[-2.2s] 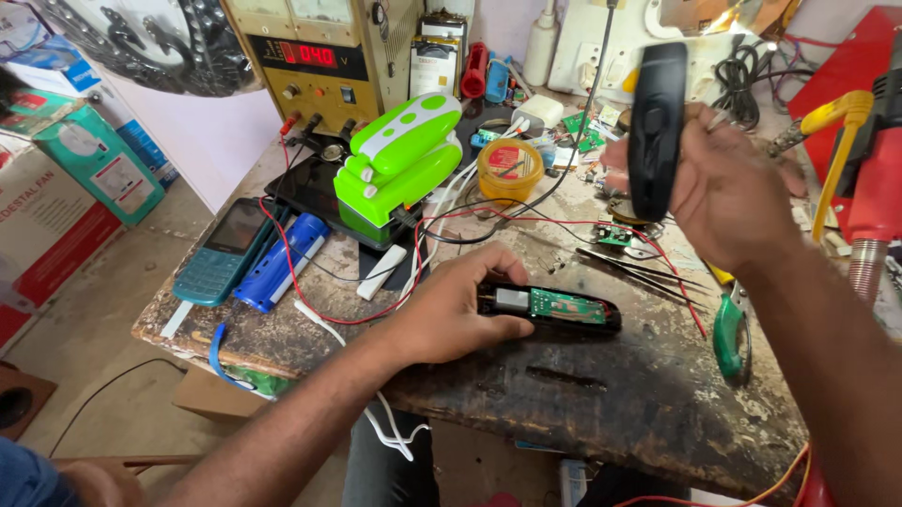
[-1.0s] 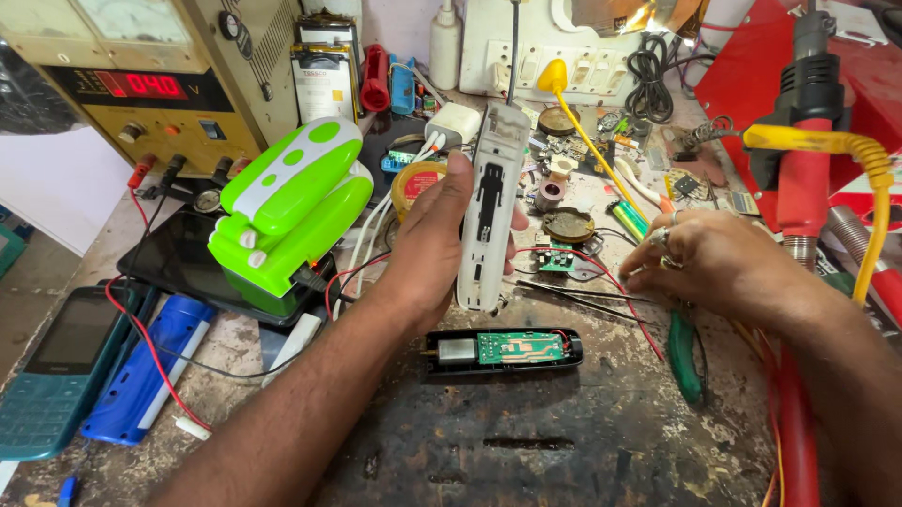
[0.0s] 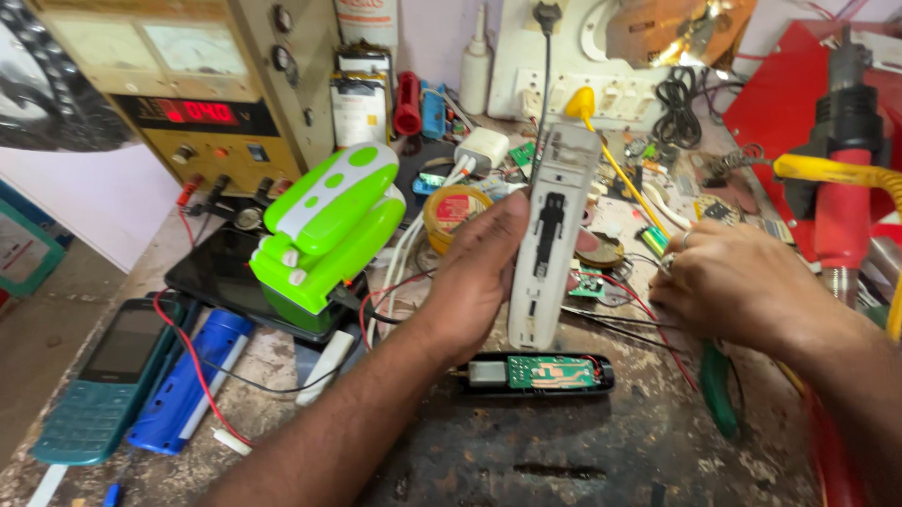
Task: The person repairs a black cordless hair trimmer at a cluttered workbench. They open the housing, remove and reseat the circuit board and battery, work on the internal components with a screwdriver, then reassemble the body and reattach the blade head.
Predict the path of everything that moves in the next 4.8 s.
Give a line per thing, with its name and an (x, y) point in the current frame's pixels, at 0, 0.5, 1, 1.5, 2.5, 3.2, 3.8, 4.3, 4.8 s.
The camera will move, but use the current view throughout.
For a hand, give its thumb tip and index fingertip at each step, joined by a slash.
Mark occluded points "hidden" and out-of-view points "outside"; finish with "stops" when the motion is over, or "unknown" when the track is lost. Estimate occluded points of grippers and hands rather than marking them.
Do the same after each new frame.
black trimmer cover with white inner side: (551, 235) (551, 227) (551, 233) (566, 255) (584, 265) (572, 251) (576, 250) (586, 258) (579, 254)
left hand: (514, 199)/(570, 210) (506, 189)/(567, 197) (511, 190)/(572, 207) (540, 216)/(583, 223) (558, 232)/(598, 237) (547, 220)/(586, 210) (550, 218)/(590, 204) (561, 231)/(596, 217) (546, 216)/(600, 235)
right hand: (657, 302)/(665, 291) (657, 291)/(670, 287) (633, 237)/(632, 215) (579, 296)/(584, 275) (596, 286)/(601, 273) (571, 309)/(575, 286) (579, 304)/(589, 265) (590, 292)/(597, 271) (663, 218)/(673, 205)

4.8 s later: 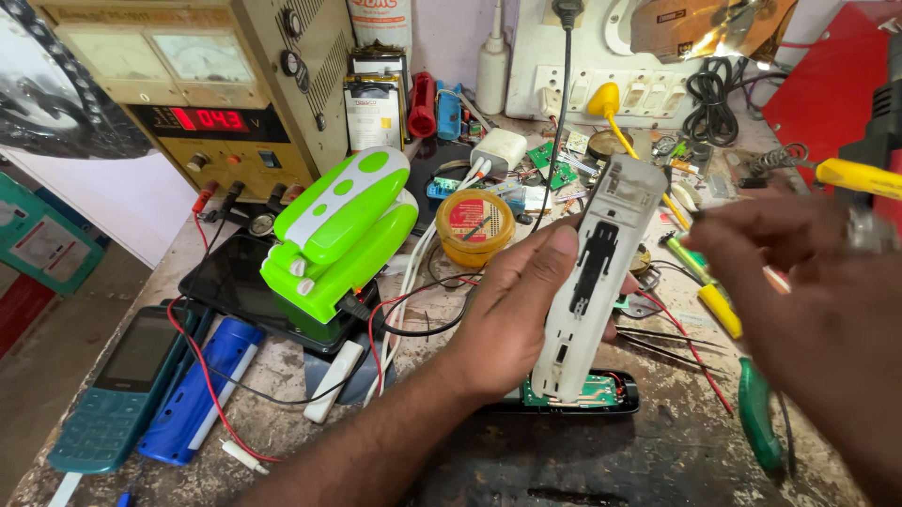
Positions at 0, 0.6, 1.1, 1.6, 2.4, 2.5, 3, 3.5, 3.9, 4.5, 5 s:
black trimmer cover with white inner side: (598, 276) (596, 271) (588, 260) (603, 242) (556, 391) (557, 394) (554, 384) (549, 396) (562, 351) (603, 233) (600, 240)
black trimmer body with circuit board: (564, 394) (564, 394) (564, 394) (564, 394) (564, 394) (564, 394) (564, 394) (546, 416) (560, 367) (581, 251) (584, 261)
left hand: (559, 234)/(622, 254) (556, 233)/(612, 251) (569, 245)/(572, 202) (472, 169)/(469, 159) (544, 234)/(553, 230) (550, 240)/(559, 235) (542, 235)/(551, 224) (557, 250)/(561, 239) (537, 225)/(548, 210) (584, 263)/(581, 219) (588, 264)/(576, 224)
right hand: (697, 235)/(709, 218) (691, 239)/(691, 219) (617, 329)/(609, 251) (616, 342)/(621, 252) (601, 433)/(570, 356) (595, 433)/(566, 353) (598, 425)/(573, 344) (578, 439)/(557, 362) (610, 414)/(608, 356) (634, 327)/(645, 246) (642, 319)/(637, 270)

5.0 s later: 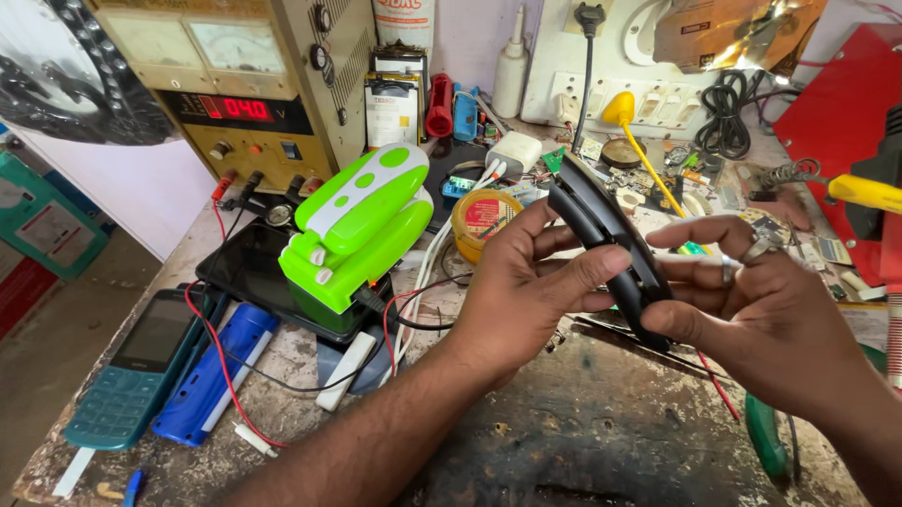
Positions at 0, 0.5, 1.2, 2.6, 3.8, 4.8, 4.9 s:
black trimmer cover with white inner side: (620, 237) (611, 242) (607, 216) stops
black trimmer body with circuit board: (603, 258) (600, 259) (595, 241) stops
left hand: (610, 258)/(598, 220) (603, 246)/(589, 218) (595, 233)/(576, 190) (586, 220)/(560, 201) (583, 220)/(555, 197) (594, 229)/(566, 191) (595, 230)/(564, 192)
right hand: (658, 317)/(653, 269) (687, 304)/(659, 304) (691, 295)/(673, 287) (714, 260)/(656, 240) (690, 288)/(653, 273) (691, 298)/(657, 277) (689, 298)/(657, 282)

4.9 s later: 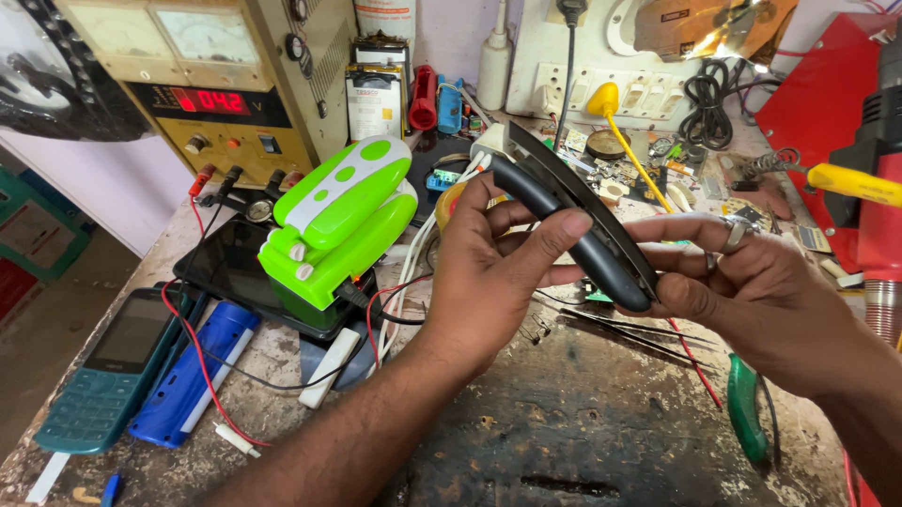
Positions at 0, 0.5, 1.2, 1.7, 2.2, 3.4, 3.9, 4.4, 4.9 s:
black trimmer cover with white inner side: (588, 208) (585, 216) (555, 229) (546, 231) (544, 230) (557, 230) (563, 221) (604, 204) (582, 204)
black trimmer body with circuit board: (572, 234) (569, 237) (550, 244) (542, 247) (539, 244) (568, 216) (571, 210) (598, 222) (580, 222)
left hand: (572, 219)/(543, 181) (578, 231)/(550, 176) (562, 218)/(557, 209) (559, 217)/(547, 214) (545, 209)/(534, 208) (581, 248)/(579, 194) (544, 195)/(581, 181) (539, 195)/(565, 189) (577, 240)/(568, 164)
right hand: (668, 286)/(637, 271) (658, 310)/(650, 300) (597, 326)/(649, 241) (587, 325)/(625, 240) (592, 319)/(619, 244) (640, 296)/(620, 253) (628, 288)/(606, 251) (624, 279)/(663, 207) (645, 280)/(643, 221)

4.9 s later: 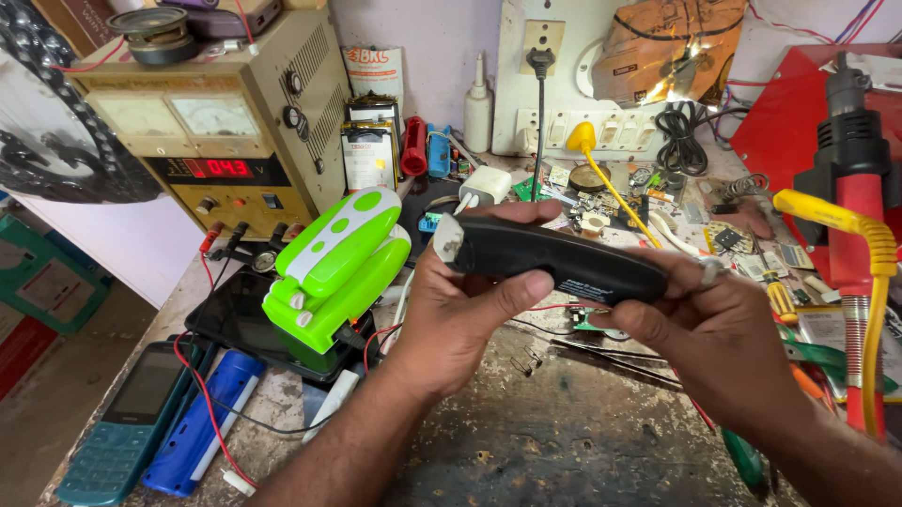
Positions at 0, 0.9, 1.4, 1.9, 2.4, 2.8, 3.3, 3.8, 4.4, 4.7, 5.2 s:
black trimmer cover with white inner side: (552, 246) (589, 271) (605, 317) (601, 300) (607, 282) (487, 247) (476, 260) (500, 278) (543, 312) (580, 298) (585, 299)
black trimmer body with circuit board: (552, 263) (589, 288) (600, 338) (585, 332) (588, 317) (493, 258) (476, 272) (499, 287) (532, 316) (565, 312) (577, 314)
small black screwdriver: hidden hidden hidden hidden hidden hidden hidden (647, 274) (646, 277) (711, 273) (698, 289)
left hand: (542, 284)/(531, 215) (570, 315)/(550, 251) (600, 362)/(613, 290) (614, 362)/(608, 287) (609, 362)/(595, 261) (516, 247)/(503, 225) (514, 252)/(493, 231) (541, 279)/(521, 246) (572, 333)/(563, 283) (587, 357)/(570, 306) (599, 345)/(587, 304)
right hand: (621, 313)/(616, 256) (631, 317)/(636, 256) (598, 365)/(588, 339) (582, 383)/(566, 361) (582, 379)/(565, 357) (616, 306)/(598, 280) (651, 307)/(654, 295) (653, 305)/(656, 294) (608, 296)/(612, 284) (631, 308)/(624, 281) (597, 340)/(629, 292)

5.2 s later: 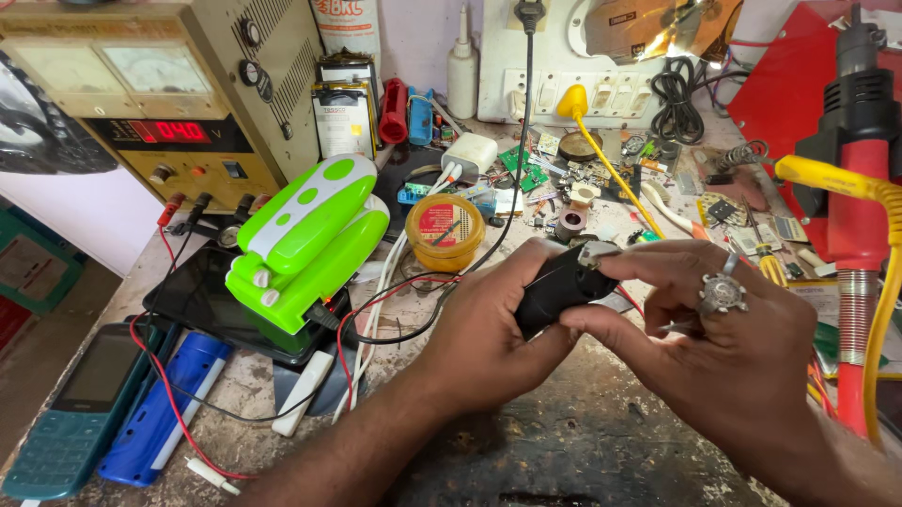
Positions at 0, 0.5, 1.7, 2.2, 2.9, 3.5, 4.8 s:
black trimmer cover with white inner side: (567, 275) (558, 275) (540, 351) (544, 341) (560, 287) (568, 286) (591, 285)
black trimmer body with circuit board: (557, 292) (545, 293) (535, 360) (540, 350) (541, 292) (545, 291) (557, 297)
small black screwdriver: (688, 263) (673, 281) (617, 297) (618, 292) (650, 286) (660, 279) (685, 267)
left hand: (581, 325)/(568, 280) (556, 332)/(537, 277) (522, 388)/(584, 346) (545, 385)/(579, 344) (570, 328)/(537, 271) (575, 326)/(546, 263) (564, 335)/(574, 270)
right hand: (578, 320)/(613, 267) (582, 311)/(597, 290) (569, 383)/(569, 320) (571, 369)/(580, 314) (582, 309)/(568, 254) (597, 303)/(580, 262) (605, 308)/(588, 247)

